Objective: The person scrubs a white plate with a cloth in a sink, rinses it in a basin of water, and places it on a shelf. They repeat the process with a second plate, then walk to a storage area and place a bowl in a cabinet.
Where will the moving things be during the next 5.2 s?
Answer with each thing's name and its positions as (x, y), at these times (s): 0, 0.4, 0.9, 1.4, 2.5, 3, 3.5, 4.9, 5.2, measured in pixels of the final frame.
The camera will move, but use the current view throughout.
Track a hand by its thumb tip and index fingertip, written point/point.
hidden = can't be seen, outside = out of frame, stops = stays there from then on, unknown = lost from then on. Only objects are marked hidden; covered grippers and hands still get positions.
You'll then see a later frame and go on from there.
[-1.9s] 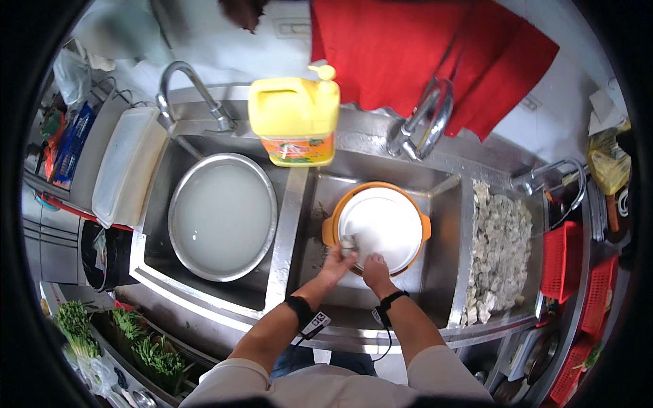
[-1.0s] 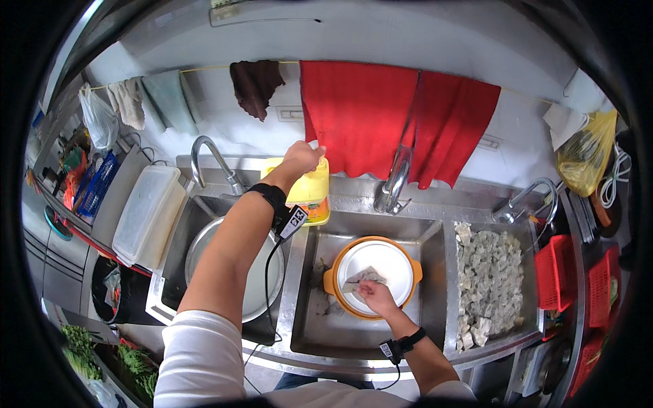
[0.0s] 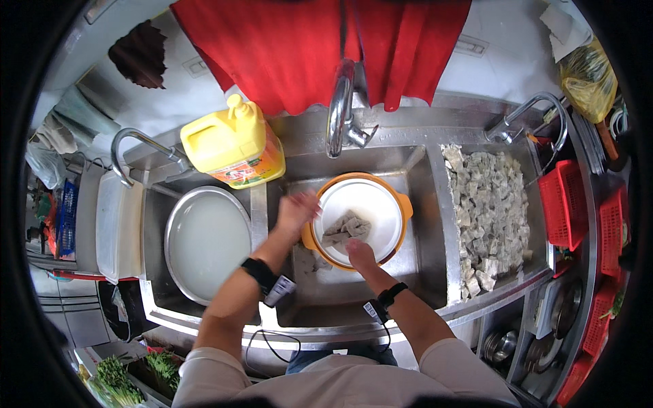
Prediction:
gray dishcloth: (346, 231) (350, 231) (360, 223) (356, 226) (322, 223) (377, 220) (306, 264) (328, 242) (355, 242)
shallow white bowl: (359, 217) (358, 218) (358, 219) (354, 221) (356, 221) (351, 218) (353, 224) (364, 263) (373, 242)
left hand: (314, 196)/(316, 204) (357, 247)/(362, 237) (357, 245)/(349, 221) (346, 244)/(338, 225) (327, 240)/(326, 232) (379, 238)/(381, 231) (297, 258)/(300, 258) (329, 252)/(331, 236) (366, 265)/(362, 244)
right hand: (343, 247)/(347, 242) (368, 255)/(375, 242) (372, 249)/(386, 236) (376, 244)/(391, 230) (356, 261)/(371, 237) (362, 259)/(359, 246) (348, 266)/(349, 261) (388, 251)/(385, 239) (370, 258)/(368, 252)

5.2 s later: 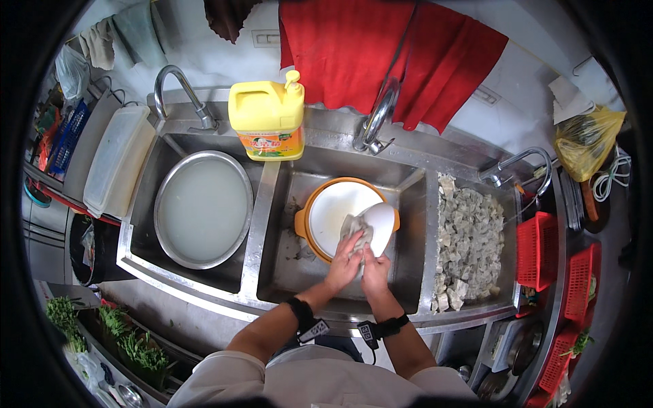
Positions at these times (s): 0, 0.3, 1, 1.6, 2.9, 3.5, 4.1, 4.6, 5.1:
gray dishcloth: (355, 230) (355, 228) (335, 226) stops
shallow white bowl: (374, 230) (371, 249) (356, 222) (195, 228) (217, 214) (218, 215) (218, 220) (215, 210) (215, 213)
left hand: (359, 253)/(360, 233) (355, 229)/(354, 213) (355, 232)/(357, 228) (191, 245)/(195, 241) (214, 247)/(215, 244) (217, 242)/(221, 240) (211, 243)/(212, 244) (198, 218)/(195, 216) (203, 218)/(222, 217)
right hand: (365, 246)/(364, 241) (374, 260)/(375, 252) (353, 257)/(352, 248) (200, 257)/(197, 252) (234, 233)/(238, 235) (231, 234)/(233, 235) (206, 247)/(214, 242) (209, 247)/(207, 233) (207, 229)/(210, 228)

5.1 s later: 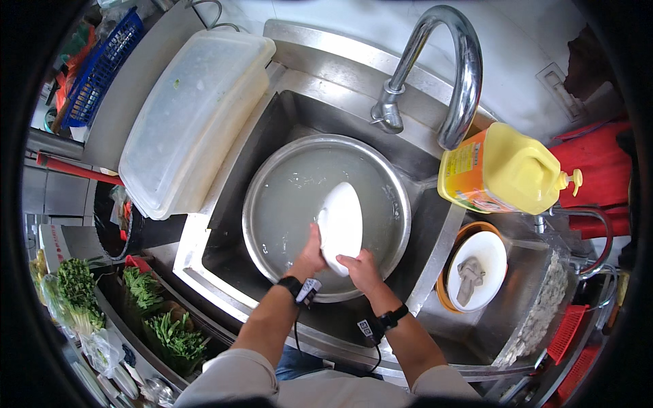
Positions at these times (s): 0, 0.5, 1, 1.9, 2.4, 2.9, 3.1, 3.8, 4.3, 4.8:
shallow white bowl: (341, 226) (336, 227) (322, 235) (328, 216) (340, 216) (338, 223) (338, 222) (368, 257) (383, 271) (471, 302)
left hand: (315, 222)/(339, 225) (314, 242)/(315, 240) (304, 258)/(307, 250) (316, 243)/(318, 241) (313, 232)/(310, 229) (319, 248)/(316, 246) (323, 246)/(322, 251) (387, 285)/(396, 274) (392, 293)/(389, 263) (365, 290)/(355, 270)
right hand: (338, 257)/(338, 251) (314, 260)/(315, 247) (321, 232)/(330, 225) (351, 241)/(373, 235) (356, 240)/(356, 238) (352, 251)/(355, 249) (356, 245)/(361, 238) (386, 334)/(402, 315) (402, 365)/(427, 343) (483, 341)/(490, 309)

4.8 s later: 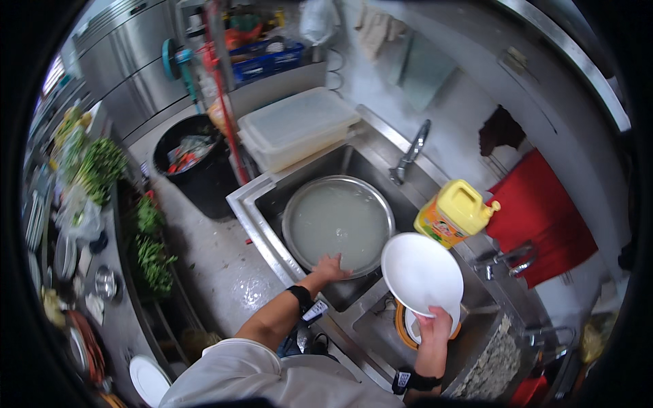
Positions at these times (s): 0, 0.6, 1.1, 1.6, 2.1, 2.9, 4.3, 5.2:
gray dishcloth: (426, 313) (426, 313) (426, 313) (426, 313) (426, 313) (426, 313) (436, 287) (436, 287)
shallow white bowl: (422, 273) (365, 275) (164, 307) (125, 342) (118, 337) hidden hidden hidden
white pedestal plate: (412, 325) (412, 325) (412, 325) (412, 325) (412, 325) (412, 325) (416, 313) (417, 313)
left hand: (352, 261)/(348, 255) (337, 294)/(342, 282) (171, 337)/(169, 327) (136, 353)/(135, 353) (133, 343)/(136, 344) (397, 327)/(398, 322) (430, 295)/(437, 288) (428, 296)/(438, 287)
right hand: (431, 309)/(437, 292) (393, 313)/(397, 286) (195, 304)/(194, 302) (189, 277)/(191, 274) (242, 273)/(243, 268) (417, 340)/(425, 338) (414, 344)/(413, 341) (414, 343)/(410, 343)

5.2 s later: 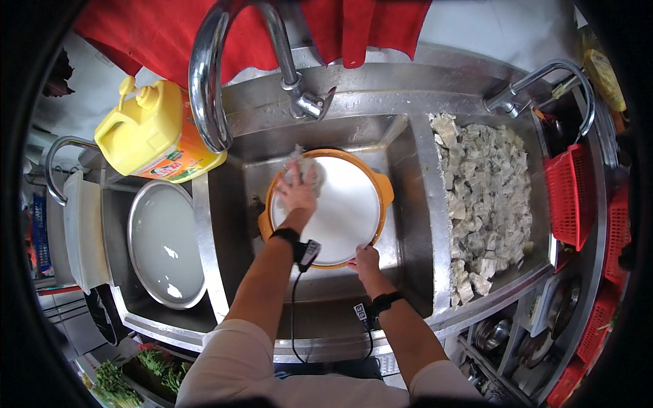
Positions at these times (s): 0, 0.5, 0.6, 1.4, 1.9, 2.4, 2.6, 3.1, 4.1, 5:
gray dishcloth: (303, 173) (272, 214) (266, 214) (286, 280) (281, 264) (325, 282) (271, 253) (302, 270) (335, 285) (290, 230)
white pedestal plate: (326, 209) (319, 220) (314, 219) (334, 241) (343, 251) (315, 288) (322, 299) (303, 295) (346, 247) (328, 295)
left hand: (309, 189)/(310, 167) (276, 224)/(271, 208) (270, 224)/(265, 210) (276, 283)/(285, 265) (309, 288)/(267, 234) (337, 293)/(361, 271) (306, 263)/(303, 219) (302, 256)/(314, 243) (342, 275)/(329, 265) (304, 227)/(304, 218)
right hand: (357, 245)/(354, 246) (357, 245)/(357, 240) (348, 243)/(348, 237) (348, 256)/(351, 227) (350, 273)/(347, 252) (347, 295)/(340, 280) (355, 307)/(346, 284) (358, 307)/(355, 282) (364, 258)/(370, 237) (364, 306)/(361, 295)

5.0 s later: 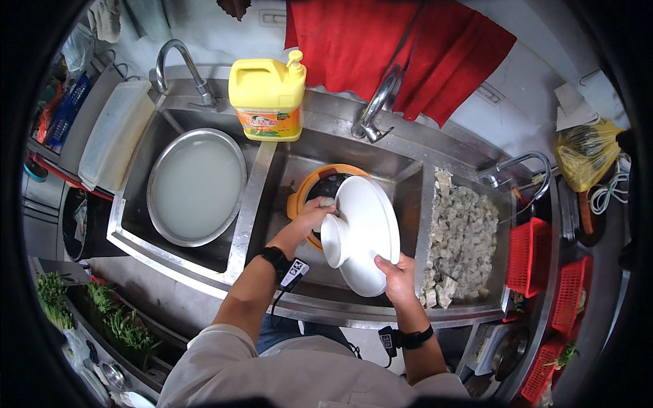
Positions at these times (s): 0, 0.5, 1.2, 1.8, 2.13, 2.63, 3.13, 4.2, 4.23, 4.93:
gray dishcloth: (328, 204) (352, 217) (312, 233) (329, 227) (324, 241) (380, 201) (325, 252) hidden hidden (280, 210)
white pedestal plate: (363, 236) (359, 230) (376, 233) (373, 238) (369, 230) (361, 240) (374, 228) (331, 253) (327, 253) (179, 207)
left hand: (335, 207)/(335, 203) (353, 249)/(367, 231) (318, 246)/(317, 229) (340, 232)/(331, 221) (338, 238)/(334, 238) (372, 229)/(383, 201) (333, 245)/(331, 235) (282, 263)/(291, 243) (276, 266)/(285, 245) (166, 218)/(169, 210)
right hand: (377, 257)/(375, 251) (371, 233)/(370, 229) (394, 242)/(393, 235) (388, 254)/(386, 247) (373, 247)/(374, 244) (374, 259)/(373, 253) (397, 256)/(398, 246) (341, 296)/(329, 285) (335, 297)/(323, 286) (196, 228)/(191, 225)

